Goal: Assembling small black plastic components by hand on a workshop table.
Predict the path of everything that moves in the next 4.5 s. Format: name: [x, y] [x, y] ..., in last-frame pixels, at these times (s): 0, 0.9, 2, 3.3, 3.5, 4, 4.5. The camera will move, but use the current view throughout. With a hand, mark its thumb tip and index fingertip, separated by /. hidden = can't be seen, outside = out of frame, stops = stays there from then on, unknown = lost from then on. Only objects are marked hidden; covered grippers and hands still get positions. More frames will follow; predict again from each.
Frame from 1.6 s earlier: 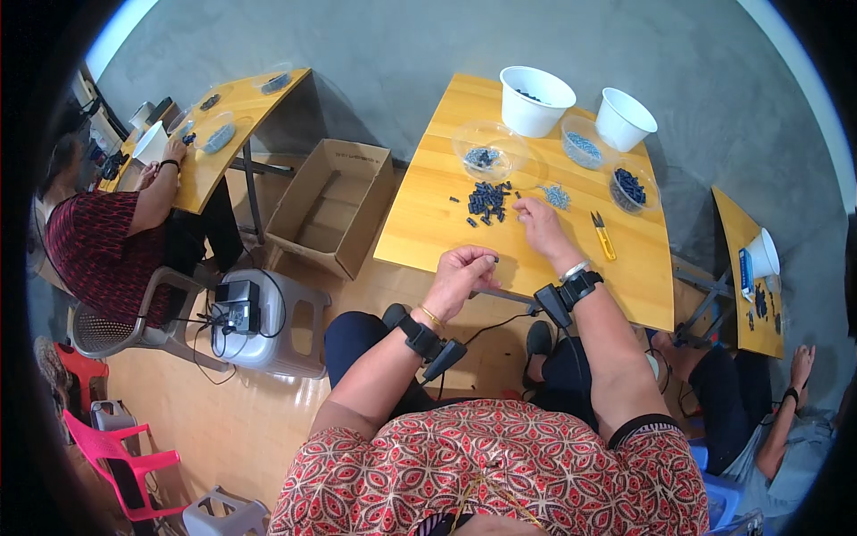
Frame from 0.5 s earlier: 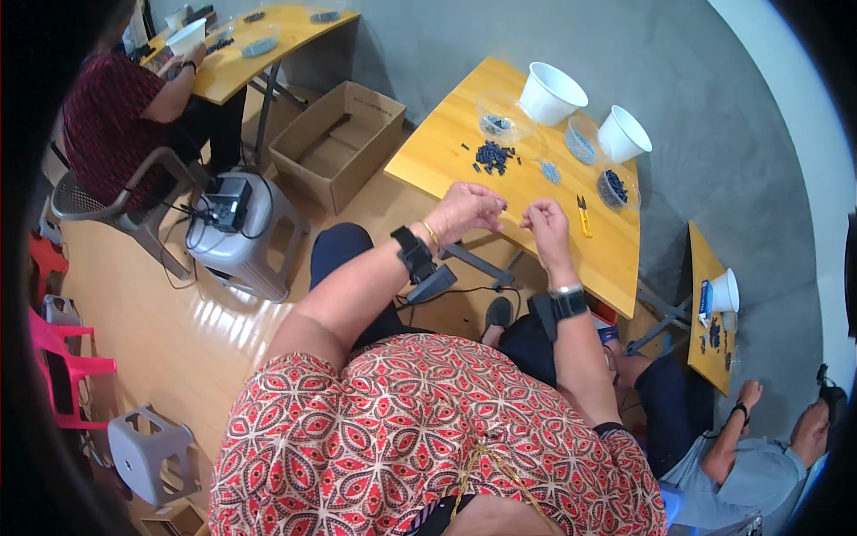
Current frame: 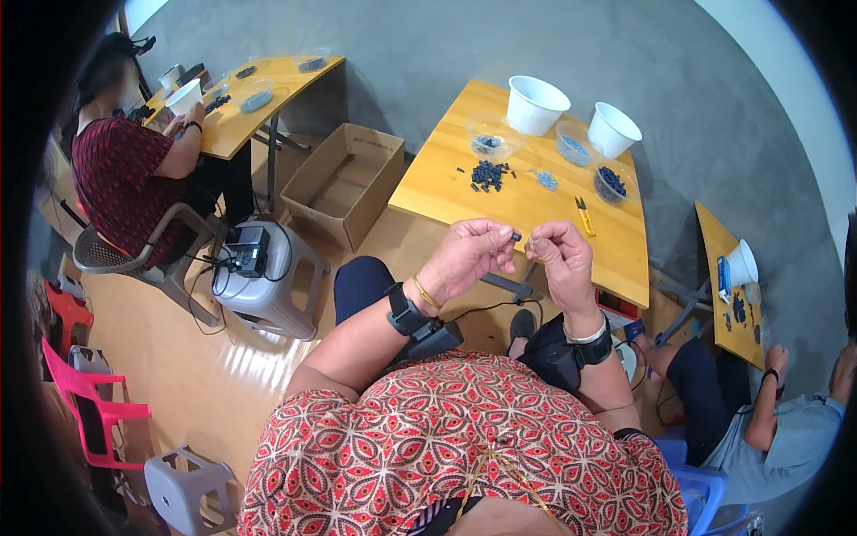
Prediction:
small black plastic housing: [516, 237] [517, 243] [515, 241] hidden hidden [517, 242] [495, 242]
left hand: [502, 233]/[513, 239] [507, 236]/[513, 249] [509, 231]/[515, 241] [510, 252]/[511, 247] [511, 255]/[513, 253] [514, 249]/[515, 247] [487, 244]/[489, 244]
right hand: [534, 243]/[533, 239] [528, 243]/[532, 244] [523, 240]/[522, 236] [530, 247]/[527, 243] [525, 249]/[521, 247] [535, 252]/[527, 231] [504, 253]/[497, 236]

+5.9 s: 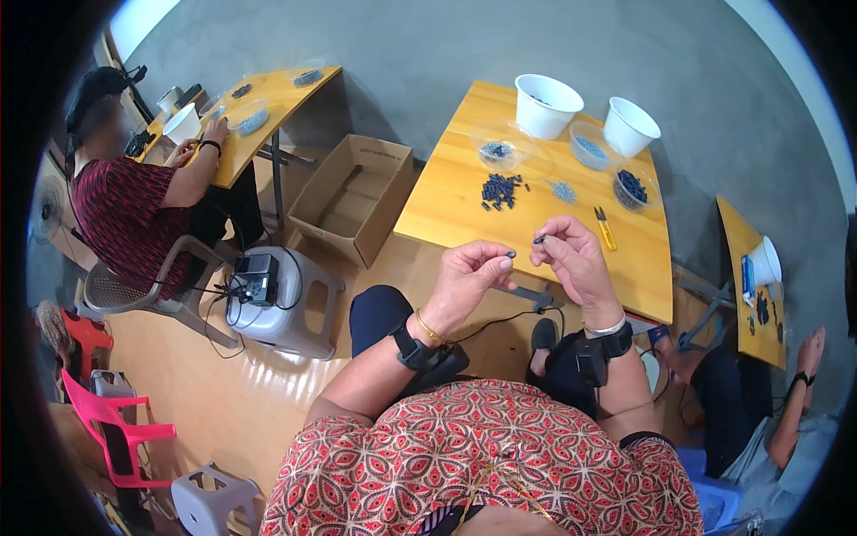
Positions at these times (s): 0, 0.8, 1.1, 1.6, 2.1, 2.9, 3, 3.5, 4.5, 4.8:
small black plastic housing: [510, 255] [537, 288] [535, 287] [529, 277] [524, 267] hidden hidden hidden hidden [528, 246]
small black plastic cap: [538, 240] [548, 287] [543, 286] [538, 277] [534, 269] hidden hidden hidden hidden hidden
left hand: [503, 263]/[510, 256] [529, 296]/[538, 287] [528, 293]/[537, 288] [519, 283]/[525, 281] [514, 270]/[524, 265] [526, 259]/[528, 253] [525, 259]/[528, 254] [519, 262]/[523, 263] [517, 262]/[518, 264] [528, 251]/[520, 254]
right hand: [546, 241]/[543, 235] [558, 292]/[556, 281] [549, 291]/[549, 284] [545, 280]/[542, 270] [535, 278]/[538, 272] [536, 261]/[534, 259] [538, 261]/[536, 260] [529, 217]/[526, 213] [528, 226]/[523, 219] [551, 216]/[545, 212]

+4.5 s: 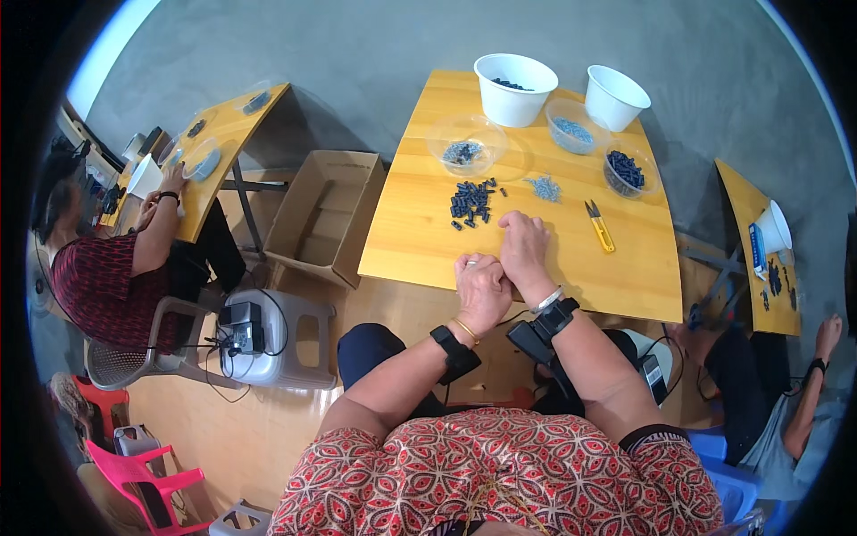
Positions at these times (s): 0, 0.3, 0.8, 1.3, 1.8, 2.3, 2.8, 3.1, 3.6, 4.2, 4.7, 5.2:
small black plastic housing: hidden hidden hidden hidden hidden hidden hidden hidden [472, 223] [478, 238] [484, 252] [483, 248]
left hand: [501, 277]/[503, 279] [511, 264]/[503, 269] [508, 259]/[511, 268] [511, 265]/[514, 265] [479, 252]/[483, 251] [478, 255]/[480, 255] [482, 262]/[485, 259] [486, 262]/[487, 260] [486, 263]/[488, 259] [483, 255]/[484, 251] [479, 256]/[482, 254] [476, 252]/[480, 248]
right hand: [510, 232]/[503, 225] [534, 218]/[528, 214] [531, 257]/[524, 252] [542, 256]/[536, 246] [641, 170]/[642, 160] [510, 194]/[510, 191] [498, 220]/[493, 214] [484, 212]/[478, 210] [482, 225]/[476, 220] [494, 263]/[489, 253] [568, 210]/[566, 205] [564, 218]/[562, 211]

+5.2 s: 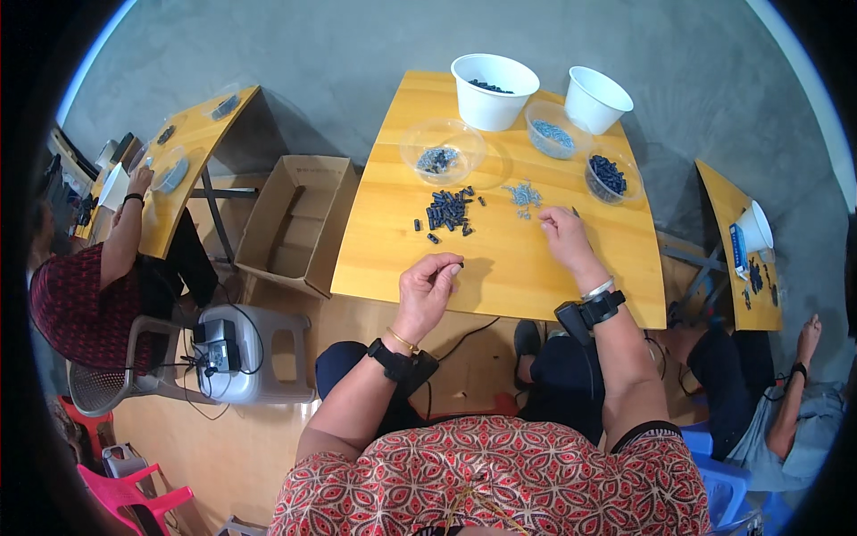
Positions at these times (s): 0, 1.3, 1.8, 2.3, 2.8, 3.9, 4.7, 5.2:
small black plastic housing: [461, 265] [459, 265] [486, 290] [513, 340] [508, 344] [502, 347] [498, 332] [445, 305]
tiny light blue plastic pin: hidden hidden [528, 293] [548, 345] [536, 342] hidden hidden hidden
left hand: [454, 269]/[457, 264] [455, 272]/[457, 265] [474, 294]/[482, 285] [497, 344]/[509, 332] [491, 347]/[505, 338] [493, 344]/[498, 345] [484, 334]/[491, 334] [434, 306]/[442, 307]
right hand: [544, 228]/[542, 221] [511, 224]/[512, 219] [541, 287]/[539, 279] [560, 350]/[557, 337] [543, 343]/[540, 336] [524, 354]/[516, 361] [493, 390]/[506, 322] [488, 269]/[486, 260]

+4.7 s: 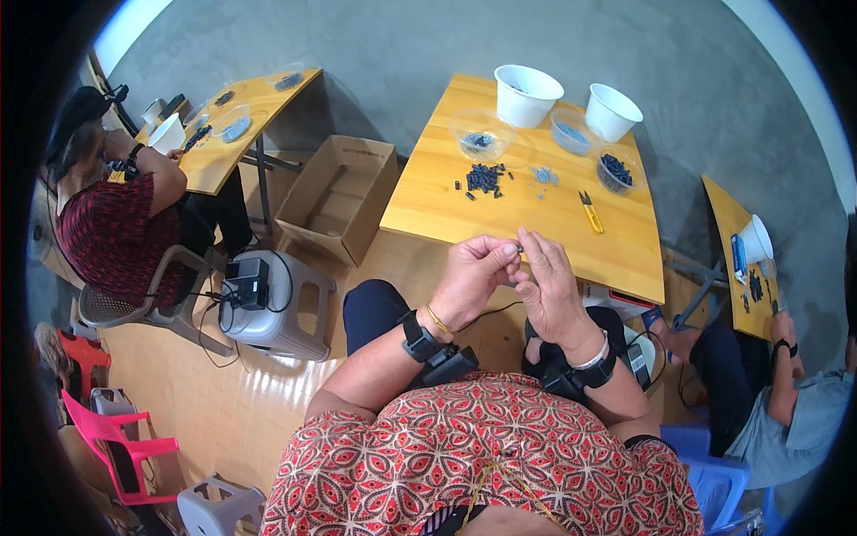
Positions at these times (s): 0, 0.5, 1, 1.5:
small black plastic housing: [520, 249] [477, 241] [465, 239] [477, 234]
small black plastic cap: hidden hidden [497, 198] [507, 226]
left hand: [509, 249]/[514, 251] [467, 241]/[474, 243] [457, 238]/[463, 238] [467, 235]/[477, 233]
right hand: [514, 287]/[526, 234] [512, 223]/[511, 218] [504, 201]/[505, 198] [509, 232]/[509, 227]

